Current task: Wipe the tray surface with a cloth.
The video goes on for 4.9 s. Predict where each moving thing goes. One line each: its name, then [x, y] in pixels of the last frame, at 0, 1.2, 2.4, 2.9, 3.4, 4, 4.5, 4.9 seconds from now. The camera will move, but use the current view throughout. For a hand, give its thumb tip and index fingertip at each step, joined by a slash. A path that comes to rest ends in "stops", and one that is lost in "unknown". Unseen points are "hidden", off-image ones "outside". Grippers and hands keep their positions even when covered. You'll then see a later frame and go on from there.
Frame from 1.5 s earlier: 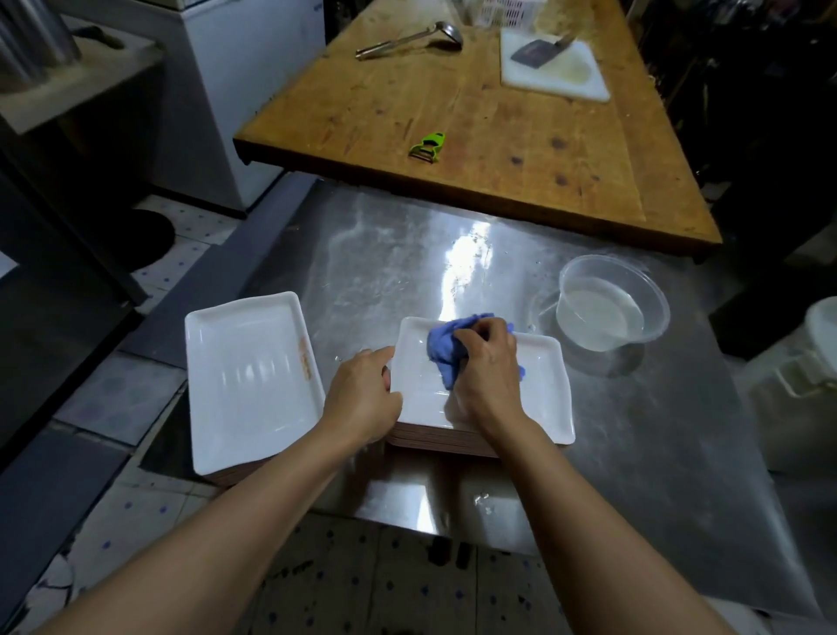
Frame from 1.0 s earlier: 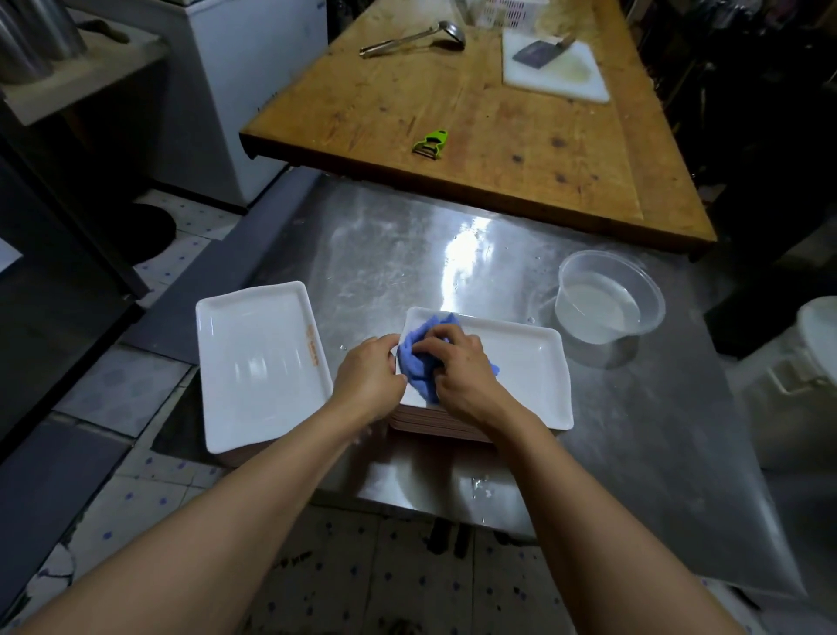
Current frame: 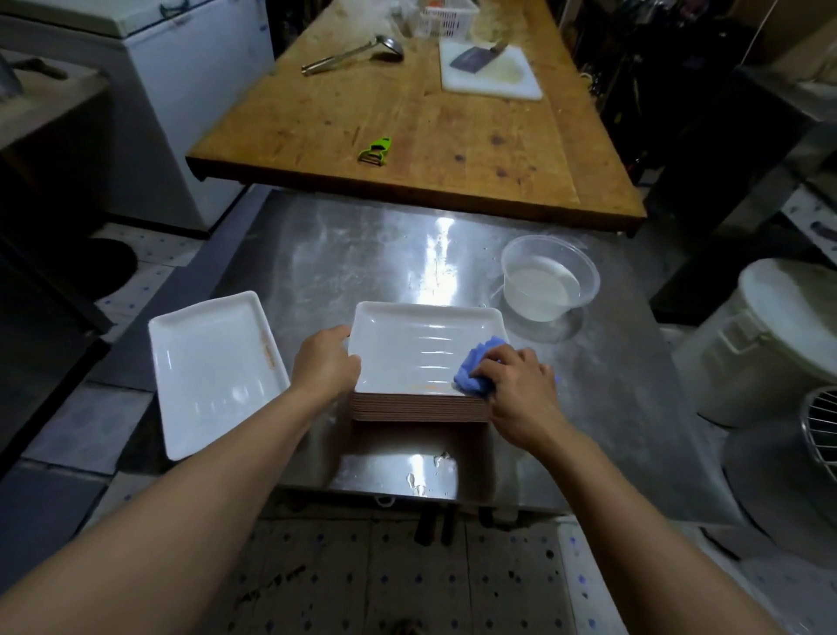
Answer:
blue cloth: [480, 367] [500, 377] [569, 362] [526, 204] [357, 64] [497, 108] [530, 231] [588, 255]
red and white rectangular tray: [428, 350] [428, 350] [433, 351] [412, 291] [401, 294] [400, 254] [407, 158] [433, 198]
left hand: [353, 353]/[357, 331] [348, 355]/[355, 337] [429, 352]/[420, 347] [348, 259]/[363, 276] [317, 220]/[333, 246] [301, 211]/[322, 230] [320, 144]/[333, 149] [301, 58]/[269, 72]
right hand: [492, 387]/[473, 375] [510, 394]/[488, 378] [570, 380]/[557, 363] [555, 219]/[542, 176] [354, 105]/[359, 53] [490, 108]/[507, 87] [498, 238]/[541, 198] [558, 249]/[557, 188]

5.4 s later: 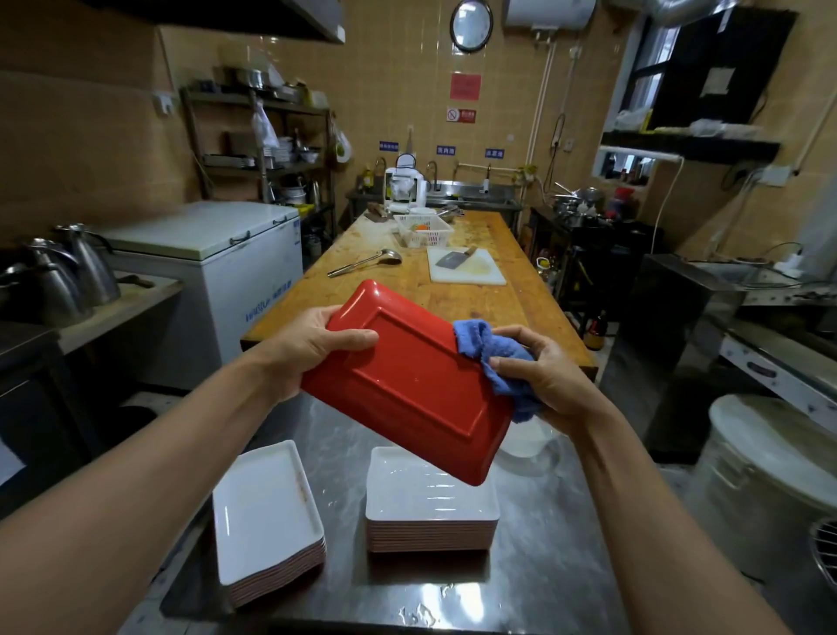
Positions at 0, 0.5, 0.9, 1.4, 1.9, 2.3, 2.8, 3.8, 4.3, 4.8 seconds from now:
blue cloth: [498, 361] [466, 363] [407, 356] [420, 335] [447, 383] [425, 446] [383, 464] [409, 481] [420, 467] [382, 460]
red and white rectangular tray: [409, 381] [406, 360] [432, 359] [377, 374] [353, 389] [289, 404] [258, 492] [266, 505] stops
left hand: [387, 348]/[385, 323] [370, 342]/[365, 335] [374, 328]/[389, 342] [329, 342]/[339, 350] [294, 364]/[307, 370] [261, 386]/[257, 386] [247, 548]/[246, 534] [280, 600]/[263, 561] [344, 483]/[329, 474] [369, 494]/[368, 462]
right hand: [482, 369]/[480, 342] [468, 393]/[463, 351] [386, 386]/[383, 348] [427, 345]/[428, 317] [451, 374]/[441, 390] [428, 422]/[422, 434] [383, 445]/[379, 447] [408, 465]/[403, 466] [423, 475]/[422, 463] [388, 465]/[378, 459]

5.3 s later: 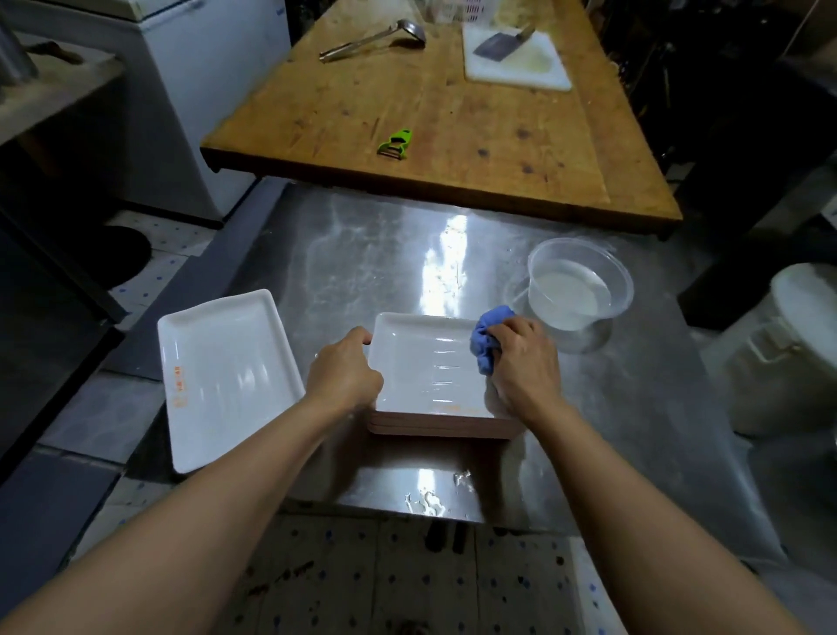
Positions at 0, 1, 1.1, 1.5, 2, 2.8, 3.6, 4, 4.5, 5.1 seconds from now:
blue cloth: [489, 336] [404, 370] [409, 348] [392, 365] [411, 391] [449, 342] [523, 417] [587, 425] [591, 438] [615, 323]
red and white rectangular tray: [442, 367] [442, 367] [442, 367] [442, 367] [442, 367] [442, 367] [442, 367] [456, 367] [457, 368] [486, 334]
left hand: [365, 374]/[368, 337] [374, 378]/[376, 346] [376, 376]/[377, 343] [367, 373]/[377, 338] [378, 363]/[377, 335] [375, 376]/[378, 335] [368, 377]/[373, 343] [466, 396]/[452, 361] [448, 405]/[449, 409] [453, 298]/[453, 313]
right hand: [500, 345]/[493, 335] [417, 388]/[406, 382] [421, 359]/[408, 341] [404, 375]/[385, 361] [422, 405]/[397, 390] [451, 391]/[438, 339] [537, 418]/[526, 417] [593, 424]/[579, 411] [601, 433]/[583, 422] [632, 324]/[616, 283]

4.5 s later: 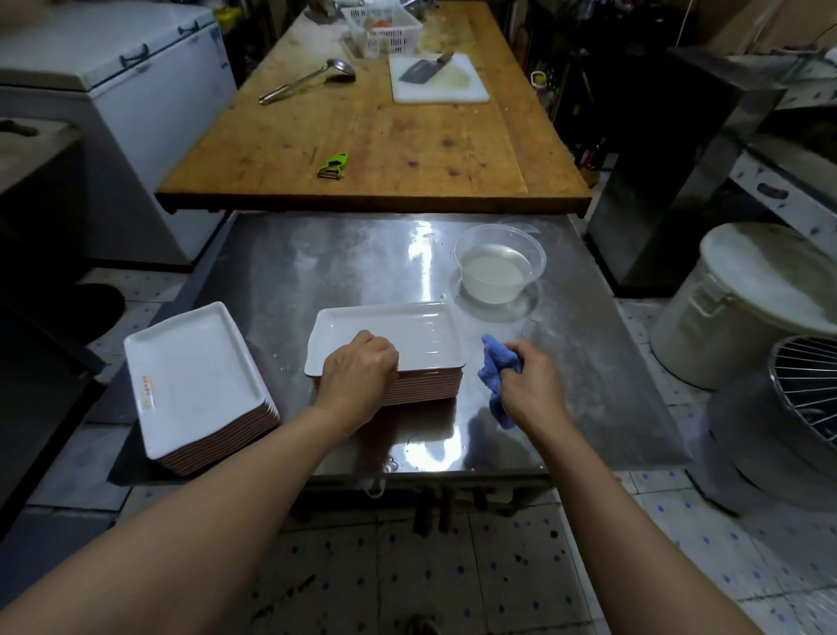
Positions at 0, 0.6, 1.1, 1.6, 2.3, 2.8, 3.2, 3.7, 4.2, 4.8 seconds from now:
blue cloth: [497, 374] [468, 266] [281, 120] [386, 115] [452, 222] [488, 229] [446, 162] [423, 159] [298, 132] [371, 168]
red and white rectangular tray: [386, 339] [376, 291] [308, 285] [302, 241] [333, 158] [328, 226] [314, 203] [327, 162] [349, 180] [254, 207]
left hand: [381, 370]/[383, 373] [343, 266]/[344, 277] [247, 219]/[251, 231] [212, 196]/[229, 205] [264, 143]/[264, 147] [250, 103]/[261, 110] [219, 131]/[251, 123] [257, 117]/[262, 134] [244, 122]/[283, 143] [151, 158]/[182, 167]
right hand: [505, 369]/[488, 362] [478, 264]/[464, 236] [273, 147]/[259, 70] [384, 120]/[399, 61] [428, 212]/[443, 146] [462, 219]/[431, 164] [440, 160]/[412, 120] [414, 227]/[408, 155] [257, 166]/[251, 96] [370, 179]/[371, 157]

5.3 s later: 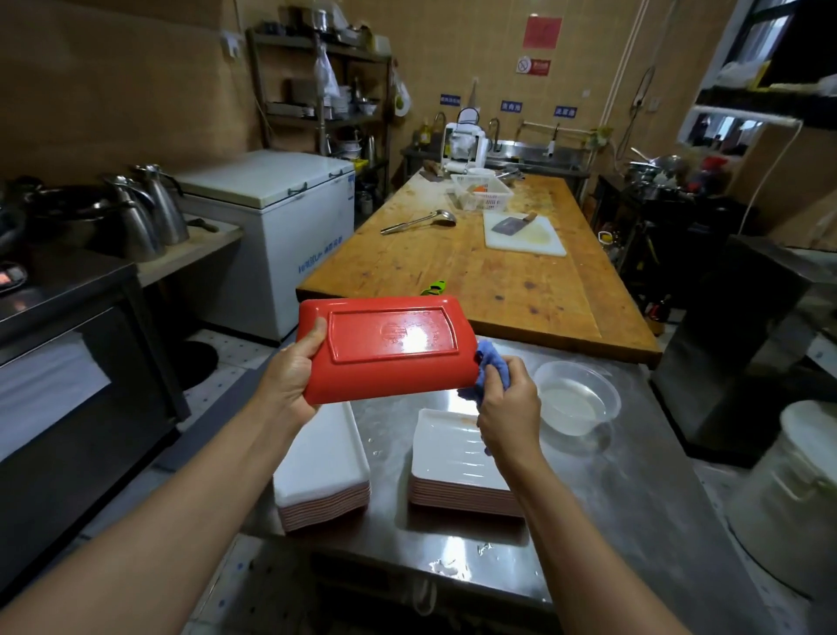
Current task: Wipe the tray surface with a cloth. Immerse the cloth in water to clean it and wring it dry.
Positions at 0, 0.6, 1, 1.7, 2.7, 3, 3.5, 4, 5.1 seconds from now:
blue cloth: [488, 368] [442, 407] [434, 422] [438, 434] [527, 409] [592, 389] [649, 391] [624, 374] [588, 356]
red and white rectangular tray: [388, 347] [321, 390] [325, 442] [318, 446] [309, 427] stops
left hand: [330, 317]/[344, 320] [331, 397]/[317, 393] [318, 498]/[318, 480] [329, 527]/[312, 494] [496, 435]/[496, 437] [581, 422]/[574, 395] [645, 349]/[645, 358] [597, 340]/[595, 348] [579, 342]/[566, 337]
right hand: [488, 367]/[479, 370] [443, 406]/[434, 386] [432, 427]/[426, 408] [438, 434]/[433, 420] [539, 390]/[550, 394] [602, 381]/[627, 362] [677, 395]/[681, 365] [659, 358]/[677, 366] [609, 341]/[624, 340]

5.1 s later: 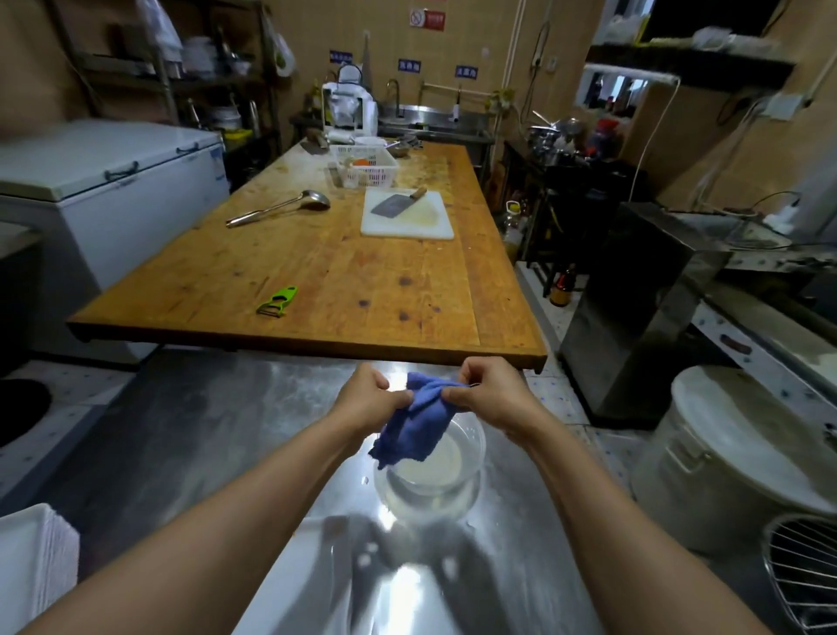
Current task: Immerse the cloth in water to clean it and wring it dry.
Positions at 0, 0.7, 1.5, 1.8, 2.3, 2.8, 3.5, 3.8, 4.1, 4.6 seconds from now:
blue cloth: [416, 418] [435, 400] [440, 397] [437, 414] [433, 411] [436, 398] [438, 414] [428, 398] [429, 400] [441, 401]
left hand: [409, 393]/[390, 388] [427, 393]/[436, 390] [444, 397]/[434, 396] [440, 417]/[435, 410] [439, 410]/[430, 409] [445, 390]/[445, 403] [438, 414]/[430, 406] [416, 398]/[419, 400] [433, 395]/[430, 405] [442, 408]/[435, 397]
right hand: [443, 393]/[458, 393] [447, 391]/[442, 376] [447, 383]/[451, 402] [445, 412]/[445, 419] [444, 392]/[439, 402] [442, 375]/[447, 404] [439, 406]/[441, 418] [440, 395]/[426, 385] [423, 395]/[424, 391] [436, 382]/[443, 405]

